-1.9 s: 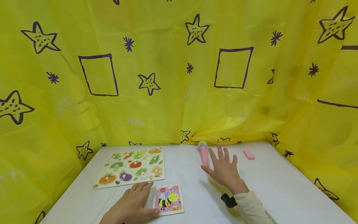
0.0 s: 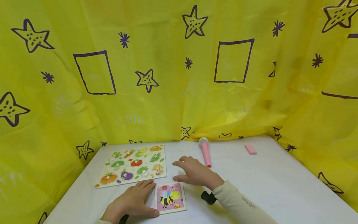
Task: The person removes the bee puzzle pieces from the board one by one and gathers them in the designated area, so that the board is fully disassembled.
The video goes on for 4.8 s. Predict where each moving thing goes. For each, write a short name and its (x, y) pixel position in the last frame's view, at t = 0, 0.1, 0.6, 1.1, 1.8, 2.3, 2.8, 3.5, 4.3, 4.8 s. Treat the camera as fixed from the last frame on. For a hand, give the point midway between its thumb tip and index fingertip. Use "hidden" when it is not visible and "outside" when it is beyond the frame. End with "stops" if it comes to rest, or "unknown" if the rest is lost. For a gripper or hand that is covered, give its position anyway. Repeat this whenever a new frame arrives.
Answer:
pink corner puzzle piece with red flower: (162, 189) (162, 189) (162, 190) (164, 187) (162, 187) (162, 185) (163, 183) (178, 182) (234, 169) (234, 173)
right hand: (177, 173) (171, 178) (163, 194) (164, 195) (162, 195) (163, 191) (162, 187) (181, 179) (237, 166) (236, 169)

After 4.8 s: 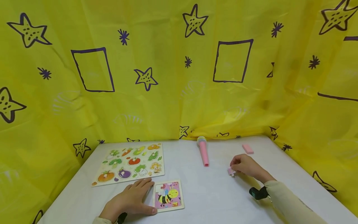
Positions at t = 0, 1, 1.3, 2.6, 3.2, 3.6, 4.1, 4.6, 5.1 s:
right hand: (234, 169) (234, 169) (234, 169) (227, 163) (183, 173) (164, 187) (165, 192) stops

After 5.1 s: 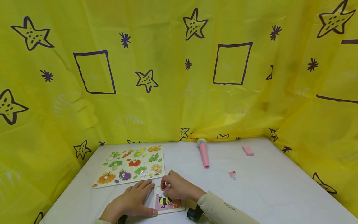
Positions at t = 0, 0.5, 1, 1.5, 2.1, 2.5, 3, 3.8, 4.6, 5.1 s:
pink edge puzzle piece with red tab: (167, 187) (167, 187) (167, 187) (167, 187) (170, 184) (189, 179) (229, 168) (243, 173) stops
right hand: (166, 193) (166, 193) (169, 189) (169, 187) (173, 183) (193, 177) (231, 167) (249, 172) (247, 172) (247, 172)

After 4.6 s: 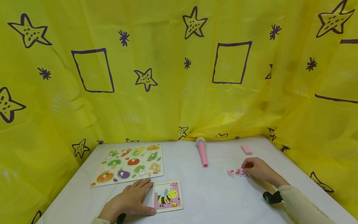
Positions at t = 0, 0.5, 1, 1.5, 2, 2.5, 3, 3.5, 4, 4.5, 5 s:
right hand: (245, 171) (245, 171) (242, 168) (228, 167) (198, 171) (174, 183) (174, 191) (174, 191) (174, 192) (173, 188) (173, 185)

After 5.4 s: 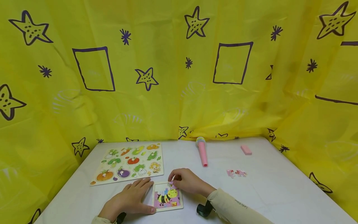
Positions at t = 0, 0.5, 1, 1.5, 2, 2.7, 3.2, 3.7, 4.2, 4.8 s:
pink corner puzzle piece with yellow tab: (173, 182) (177, 181) (205, 172) (242, 167) (250, 171) (251, 172) stops
right hand: (174, 184) (179, 180) (206, 170) (244, 165) (252, 168) (252, 168) stops

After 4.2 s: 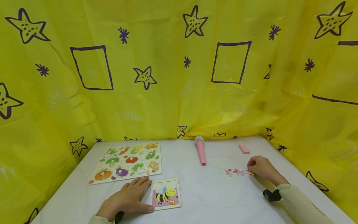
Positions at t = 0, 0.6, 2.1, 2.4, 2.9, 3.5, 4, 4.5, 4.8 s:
right hand: (251, 169) (251, 170) (193, 169) (167, 186) (159, 196) stops

